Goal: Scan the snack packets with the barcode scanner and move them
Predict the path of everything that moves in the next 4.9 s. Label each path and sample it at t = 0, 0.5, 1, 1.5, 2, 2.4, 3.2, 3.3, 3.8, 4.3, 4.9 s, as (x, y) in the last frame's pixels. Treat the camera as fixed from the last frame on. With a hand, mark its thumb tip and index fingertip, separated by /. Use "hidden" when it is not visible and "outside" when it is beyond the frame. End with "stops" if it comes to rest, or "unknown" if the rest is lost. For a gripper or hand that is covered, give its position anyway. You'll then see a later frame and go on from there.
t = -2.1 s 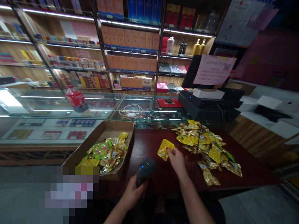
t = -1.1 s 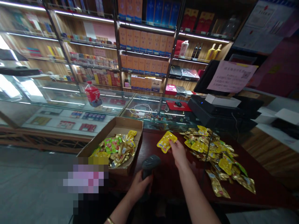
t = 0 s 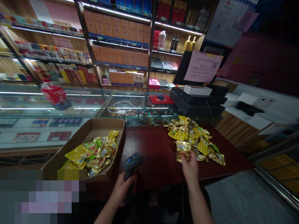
gold foil snack packet: (184, 150) (156, 150) (99, 145) hidden hidden hidden hidden hidden hidden hidden hidden
yellow snack packet: hidden hidden (173, 135) (173, 135) (155, 150) (154, 152) (152, 149) (139, 141) (97, 151) stops
gold foil snack packet: hidden hidden hidden hidden (178, 156) (178, 156) (178, 156) (178, 156) (178, 156) (156, 147) (153, 148)
right hand: (182, 154)/(185, 150) (157, 155)/(157, 150) (130, 128)/(131, 119) (176, 139)/(179, 130) (156, 151)/(161, 140) (156, 154)/(159, 142) (151, 150)/(156, 138) (139, 144)/(146, 130) (161, 143)/(166, 137) (155, 150)/(160, 138) (152, 152)/(157, 137)

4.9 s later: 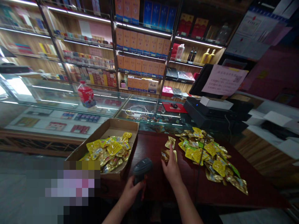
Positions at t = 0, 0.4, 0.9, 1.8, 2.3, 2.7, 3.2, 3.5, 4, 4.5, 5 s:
gold foil snack packet: (165, 156) (138, 130) (126, 136) (126, 136) (126, 136) (126, 136) (126, 136) (126, 136) (126, 136) hidden hidden
gold foil snack packet: (174, 156) (174, 156) (172, 156) (168, 155) (169, 155) (169, 156) (169, 156) (165, 157) (164, 158) (131, 141) hidden
right hand: (164, 159)/(171, 145) (135, 131)/(147, 120) (172, 154)/(179, 149) (168, 159)/(171, 152) (168, 159)/(172, 153) (168, 159)/(172, 153) (169, 159)/(172, 153) (166, 161)/(167, 153) (165, 161)/(166, 152) (136, 140)/(139, 132) (168, 151)/(175, 147)

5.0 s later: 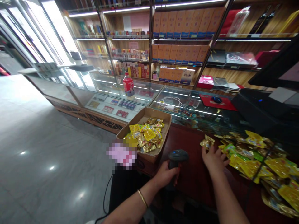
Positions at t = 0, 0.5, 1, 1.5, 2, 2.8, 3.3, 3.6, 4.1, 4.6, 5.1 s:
black barcode scanner: (177, 159) (178, 157) (180, 160) (182, 164) (178, 157) (179, 156) (178, 156) (178, 157) (179, 160) (178, 159) (177, 157)
gold foil snack packet: (207, 142) (202, 145) (203, 151) (204, 151) (187, 130) hidden hidden hidden hidden hidden hidden
gold foil snack packet: hidden hidden hidden hidden hidden (222, 141) (199, 142) (198, 151) (204, 159) (206, 158) (206, 158)
green snack packet: hidden hidden hidden hidden hidden (231, 152) (220, 147) (218, 142) stops
left hand: (181, 170)/(180, 168) (181, 167)/(179, 166) (184, 171)/(180, 169) (185, 175)/(182, 173) (183, 167)/(180, 166) (182, 167)/(178, 167) (182, 166)/(179, 165) (181, 168)/(177, 167) (181, 171)/(178, 168) (180, 171)/(177, 168) (180, 169)/(178, 167)
right hand: (204, 148)/(213, 147) (201, 145)/(216, 145) (206, 150)/(212, 150) (209, 151)/(213, 149) (192, 128)/(195, 125) (202, 149)/(208, 143) (201, 145)/(206, 141) (200, 154)/(203, 146) (208, 155)/(208, 150) (212, 155)/(211, 149) (211, 154)/(211, 148)

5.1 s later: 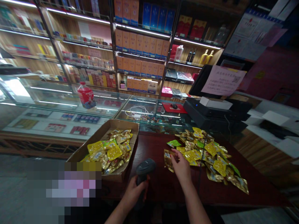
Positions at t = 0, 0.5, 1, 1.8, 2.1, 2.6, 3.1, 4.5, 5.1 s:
black barcode scanner: (145, 169) (144, 167) (144, 167) (146, 170) (152, 176) (152, 175) (152, 176) (149, 171) (149, 170)
gold foil snack packet: (169, 160) (126, 138) hidden hidden hidden hidden hidden hidden hidden
green snack packet: (174, 144) (174, 144) (162, 152) (167, 158) (169, 157) (171, 156) (172, 156) (119, 132) (119, 132)
yellow snack packet: (190, 159) (190, 159) (190, 159) (190, 159) (190, 159) (190, 159) (190, 159) (180, 159) (170, 161)
left hand: (148, 180)/(146, 179) (147, 177)/(146, 177) (148, 177)/(146, 177) (150, 181)/(150, 174) (156, 188)/(152, 186) (155, 187)/(153, 185) (155, 187)/(152, 186) (154, 182)/(150, 183) (153, 181)/(149, 183)
right hand: (172, 155)/(172, 150) (156, 131)/(159, 125) (159, 156)/(160, 151) (164, 161)/(174, 149) (169, 158)/(173, 150) (171, 157)/(171, 155) (173, 157)/(173, 156) (175, 163)/(178, 156) (168, 165)/(174, 155)

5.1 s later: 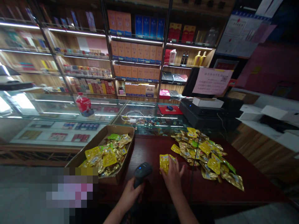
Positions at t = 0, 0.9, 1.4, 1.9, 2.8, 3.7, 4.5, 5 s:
black barcode scanner: (143, 172) (145, 170) (139, 171) (140, 171) (149, 168) (139, 172) (141, 175) (148, 177)
yellow snack packet: (165, 162) (166, 163) (147, 148) (110, 160) stops
yellow snack packet: (189, 157) (189, 157) (189, 157) (168, 163) (169, 161) (100, 145) stops
left hand: (146, 182)/(143, 185) (149, 183)/(146, 184) (143, 177)/(143, 178) (144, 178)/(142, 180) (152, 178)/(150, 180) (143, 177)/(142, 182) (146, 182)/(143, 185) (151, 190)/(149, 190)
right hand: (162, 167)/(168, 157) (165, 167)/(169, 158) (143, 152)/(149, 141) (166, 162)/(177, 155) (169, 165)/(172, 159) (143, 140)/(146, 132) (166, 152)/(164, 153) (168, 154)/(165, 151)

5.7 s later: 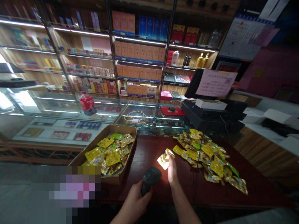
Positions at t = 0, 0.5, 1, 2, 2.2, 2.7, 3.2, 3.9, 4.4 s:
black barcode scanner: (151, 177) (157, 168) (143, 174) (143, 173) (143, 173) (146, 177) (148, 177) (142, 171) (142, 172)
gold foil snack packet: (165, 159) (165, 159) (159, 153) hidden hidden hidden hidden hidden hidden
yellow snack packet: (178, 151) (178, 151) (178, 151) (162, 158) (162, 162) (166, 156) (166, 157) (111, 146) (111, 146)
gold foil snack packet: hidden hidden hidden hidden hidden hidden hidden (179, 138) (169, 145)
left hand: (152, 192)/(151, 192) (158, 180)/(157, 180) (147, 183)/(146, 183) (147, 182)/(145, 184) (147, 182)/(144, 184) (147, 192)/(147, 191) (147, 191)/(149, 190) (147, 181)/(144, 184) (147, 182)/(144, 185)
right hand: (170, 155)/(167, 152) (170, 155)/(165, 154) (162, 147)/(158, 148) (165, 161)/(166, 152) (161, 164)/(163, 155) (166, 156)/(167, 158) (167, 156)/(168, 158) (150, 133)/(150, 130) (172, 153)/(169, 149)

